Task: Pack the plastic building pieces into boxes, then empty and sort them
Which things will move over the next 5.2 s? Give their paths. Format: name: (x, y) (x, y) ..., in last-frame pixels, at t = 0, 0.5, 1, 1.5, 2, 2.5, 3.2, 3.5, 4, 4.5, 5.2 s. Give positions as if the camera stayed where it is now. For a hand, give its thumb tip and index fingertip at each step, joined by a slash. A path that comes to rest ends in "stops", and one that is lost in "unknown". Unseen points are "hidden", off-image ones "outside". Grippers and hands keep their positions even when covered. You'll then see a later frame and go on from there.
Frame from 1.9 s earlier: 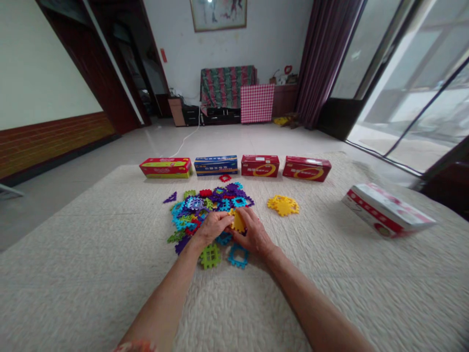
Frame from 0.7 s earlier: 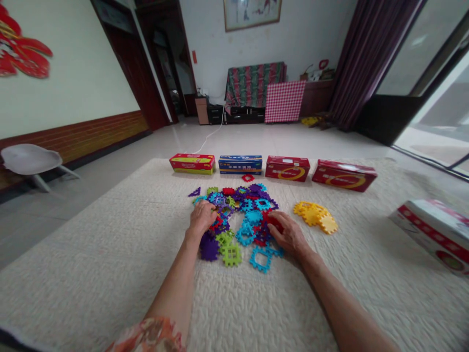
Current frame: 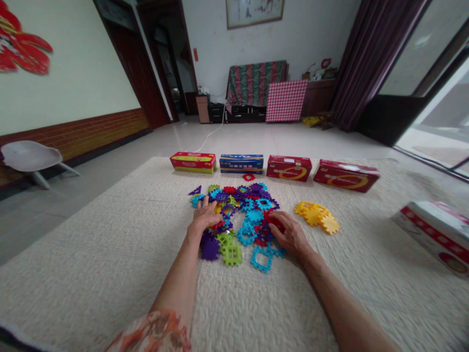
yellow square building piece: (218, 208) (215, 207) (254, 216) (268, 213) (319, 210) hidden hidden hidden hidden hidden hidden
yellow square building piece: hidden hidden hidden hidden hidden hidden (236, 204) (236, 204) (236, 202) (236, 198) (266, 211)
left hand: (219, 216)/(216, 204) (217, 214)/(213, 203) (250, 223)/(250, 209) (242, 221)/(249, 212) (234, 210)/(240, 207) (228, 210)/(235, 208) (226, 208)/(232, 205) (233, 206)/(237, 200) (239, 207)/(237, 197) (239, 204)/(233, 197) (267, 221)/(264, 209)
right hand: (271, 224)/(266, 218) (271, 224)/(266, 218) (265, 226)/(261, 213) (274, 218)/(270, 208) (326, 208)/(325, 199) (296, 217)/(295, 213) (284, 219)/(277, 218) (285, 219)/(278, 219) (283, 220)/(276, 220) (283, 219)/(277, 219) (274, 225)/(270, 217)

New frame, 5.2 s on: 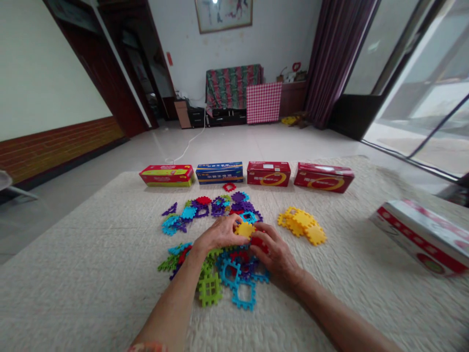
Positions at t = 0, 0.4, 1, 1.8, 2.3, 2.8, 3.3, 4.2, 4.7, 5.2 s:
yellow square building piece: (245, 230) (246, 235) (246, 236) (248, 236) (249, 234) (278, 211) hidden hidden hidden hidden
left hand: (247, 241)/(244, 225) (244, 239)/(246, 228) (218, 209)/(224, 202) (221, 212)/(225, 203) (220, 212)/(223, 206) (222, 210)/(226, 199) (217, 203)/(221, 202) (214, 203)/(217, 194) (223, 212)/(228, 201) (222, 201)/(224, 202)
right hand: (254, 246)/(250, 238) (252, 248)/(254, 247) (253, 249)/(249, 241) (255, 247)/(251, 239) (256, 245)/(253, 237) (281, 223)/(279, 216) (287, 225)/(283, 216) (268, 239)/(259, 233) stops

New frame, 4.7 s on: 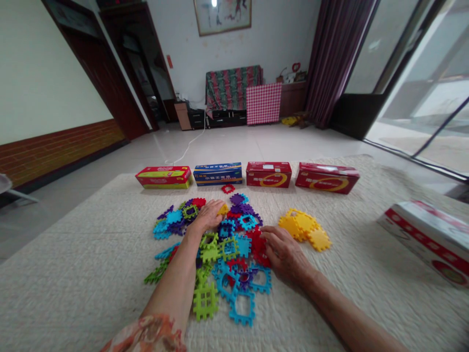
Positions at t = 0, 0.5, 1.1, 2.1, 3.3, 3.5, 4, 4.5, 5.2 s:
yellow square building piece: (224, 209) (221, 203) (265, 265) hidden hidden hidden hidden hidden hidden
heap of multicolored building pieces: (215, 249) (215, 249) (215, 249) (203, 259) (206, 243) (204, 239) (204, 247) (195, 257) (197, 251)
left hand: (221, 215)/(226, 203) (219, 203)/(222, 204) (261, 248)/(264, 249) (277, 291)/(275, 269) (263, 213)/(259, 202) (263, 212)/(258, 203) (237, 222)/(240, 218) (270, 245)/(270, 234) (241, 199)/(238, 193)
right hand: (268, 245)/(258, 239) (266, 244)/(258, 240) (263, 274)/(267, 253) (301, 245)/(312, 226) (301, 244)/(303, 230) (302, 244)/(304, 231) (301, 244)/(301, 232) stops

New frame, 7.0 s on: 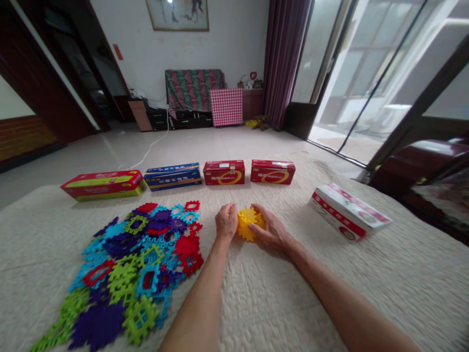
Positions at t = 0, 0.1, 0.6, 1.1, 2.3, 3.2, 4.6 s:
yellow square building piece: hidden hidden hidden hidden (243, 241) (274, 213) (267, 203)
bunch of yellow building pieces: (249, 223) (252, 222) (254, 231) (252, 235) (246, 231) (253, 236) (253, 236)
left hand: (234, 206)/(238, 205) (241, 206)/(246, 203) (245, 208)/(248, 213) (237, 203)/(241, 211) stops
right hand: (251, 224)/(250, 206) (253, 223)/(251, 205) (254, 221)/(251, 211) (257, 221)/(253, 210) (245, 249)/(245, 236) (279, 211)/(277, 202) (267, 207)/(262, 200)

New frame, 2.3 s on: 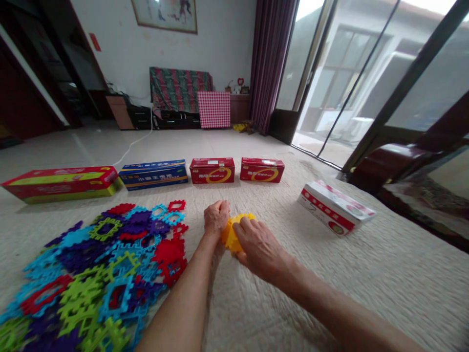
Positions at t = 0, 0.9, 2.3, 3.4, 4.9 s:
yellow square building piece: (234, 241) (265, 210) (258, 200) stops
left hand: (227, 201)/(229, 212) (228, 201)/(230, 210) (228, 202)/(231, 209) (212, 199)/(215, 200) (218, 191)/(220, 191)
right hand: (237, 250)/(236, 236) (270, 208)/(268, 200) (258, 205)/(253, 197) (267, 206)/(263, 201) (247, 224)/(236, 215)

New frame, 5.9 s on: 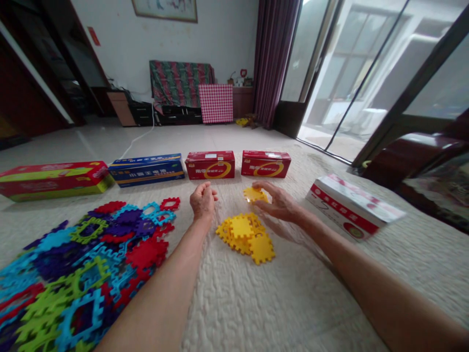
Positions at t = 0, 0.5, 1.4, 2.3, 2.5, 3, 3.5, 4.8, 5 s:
yellow square building piece: (241, 227) (241, 227) (241, 227) (245, 224) (246, 225) (248, 225) (248, 221) (264, 197) (261, 194)
right hand: (256, 203)/(251, 189) (265, 205)/(259, 191) (246, 243)/(236, 217) (240, 241)/(235, 222) (239, 239)/(235, 223) (244, 241)/(233, 222) (243, 223)/(240, 221) (274, 205)/(269, 194) (264, 200)/(261, 187)

